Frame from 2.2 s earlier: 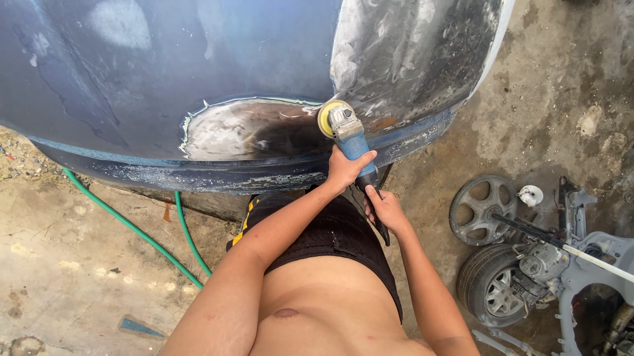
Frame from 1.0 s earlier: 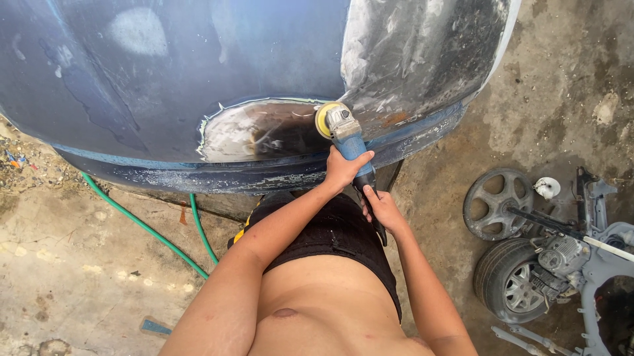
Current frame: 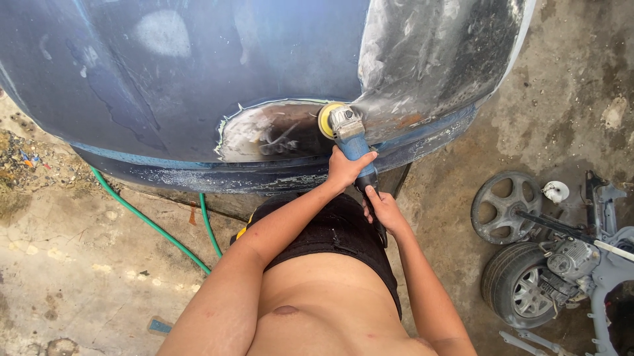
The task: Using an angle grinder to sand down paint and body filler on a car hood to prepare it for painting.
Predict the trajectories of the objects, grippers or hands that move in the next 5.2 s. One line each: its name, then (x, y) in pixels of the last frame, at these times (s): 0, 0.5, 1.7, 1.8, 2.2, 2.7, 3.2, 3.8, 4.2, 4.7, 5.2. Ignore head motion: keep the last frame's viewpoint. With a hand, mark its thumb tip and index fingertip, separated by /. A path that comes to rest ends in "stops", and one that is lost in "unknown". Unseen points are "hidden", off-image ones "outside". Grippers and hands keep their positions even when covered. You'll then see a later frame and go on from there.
blue angle grinder with yellow pad: (353, 145) (347, 144) (343, 144) (345, 144) (353, 145) (362, 146) (370, 147) (360, 144) (355, 142) (347, 141) (340, 139)
left hand: (376, 151)/(343, 148) (371, 150)/(338, 147) (367, 149)/(336, 148) (369, 149)/(338, 147) (376, 150)/(344, 148) (387, 153)/(353, 149) (394, 154)/(357, 149) (384, 149)/(351, 148) (377, 147)/(343, 146) (369, 144)/(334, 145) (360, 141)/(327, 144)
right hand: (367, 185)/(362, 205) (362, 183)/(358, 204) (360, 181)/(357, 202) (362, 181)/(359, 202) (368, 183)/(364, 204) (375, 184)/(370, 206) (382, 185)/(374, 207) (376, 182)/(370, 204) (372, 180)/(367, 203) (367, 178)/(363, 201) (362, 176)/(360, 199)

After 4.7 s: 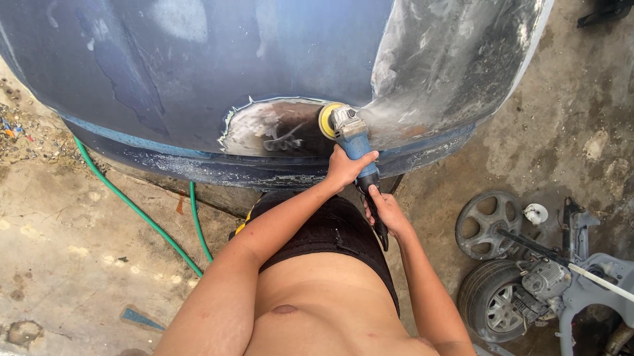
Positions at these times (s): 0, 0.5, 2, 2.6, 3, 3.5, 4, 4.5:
blue angle grinder with yellow pad: (355, 145) (348, 143) (328, 139) (322, 137) (316, 137) (298, 136) (284, 138) (283, 137)
left hand: (378, 151)/(341, 148) (370, 147)/(334, 146) (350, 142)/(322, 145) (341, 139)/(312, 143) (334, 137)/(306, 141) (319, 137)/(296, 142) (302, 135)/(284, 142) (300, 136)/(284, 142)
right hand: (370, 184)/(363, 206) (366, 181)/(361, 204) (352, 175)/(351, 198) (347, 173)/(347, 196) (341, 172)/(343, 196) (327, 170)/(333, 194) (317, 170)/(325, 193) (314, 169)/(324, 192)

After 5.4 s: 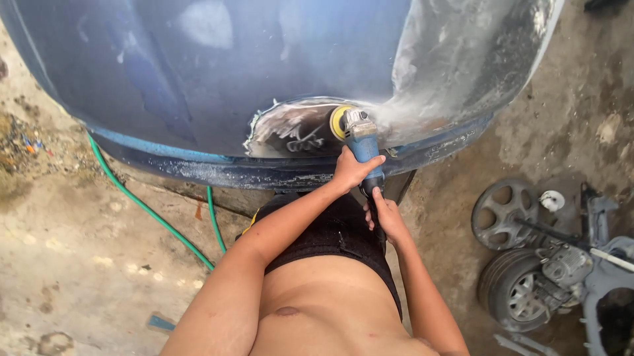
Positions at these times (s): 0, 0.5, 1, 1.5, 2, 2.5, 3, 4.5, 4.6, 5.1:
blue angle grinder with yellow pad: (364, 148) (388, 152) (388, 147) (383, 147) (378, 143) (373, 141) (366, 139) (347, 136) (346, 135) (339, 134)
left hand: (384, 155)/(350, 149) (412, 163)/(373, 151) (407, 161)/(373, 148) (401, 161)/(370, 150) (396, 156)/(364, 146) (389, 152)/(359, 145) (385, 151)/(353, 144) (370, 147)/(338, 141) (367, 146)/(336, 140) (361, 144)/(330, 140)
right hand: (375, 186)/(365, 209) (391, 190)/(379, 210) (390, 185)/(375, 206) (385, 184)/(370, 207) (380, 181)/(365, 204) (377, 178)/(363, 204) (372, 177)/(360, 203) (358, 174)/(350, 201) (357, 174)/(349, 201) (352, 172)/(346, 200)

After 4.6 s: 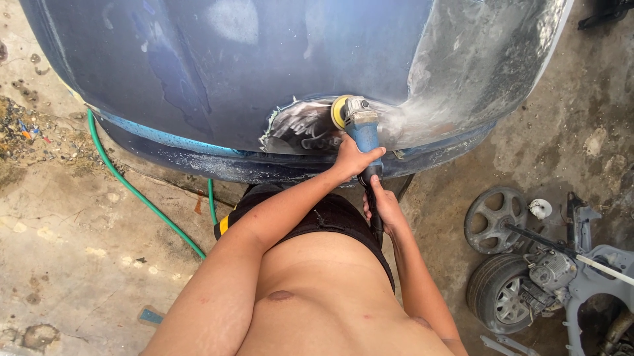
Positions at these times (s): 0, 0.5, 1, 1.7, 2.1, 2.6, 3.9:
blue angle grinder with yellow pad: (364, 136) (357, 135) (349, 134) (327, 133) (319, 135) (305, 139) (316, 135)
left hand: (385, 147)/(352, 141) (379, 146)/(346, 140) (371, 144)/(340, 140) (349, 140)/(321, 142) (340, 139)/(315, 143) (329, 141)/(305, 148) (339, 139)/(314, 143)
right hand: (373, 174)/(363, 200) (369, 173)/(360, 199) (364, 171)/(358, 198) (346, 168)/(347, 196) (339, 168)/(343, 195) (328, 171)/(337, 197) (336, 169)/(343, 196)

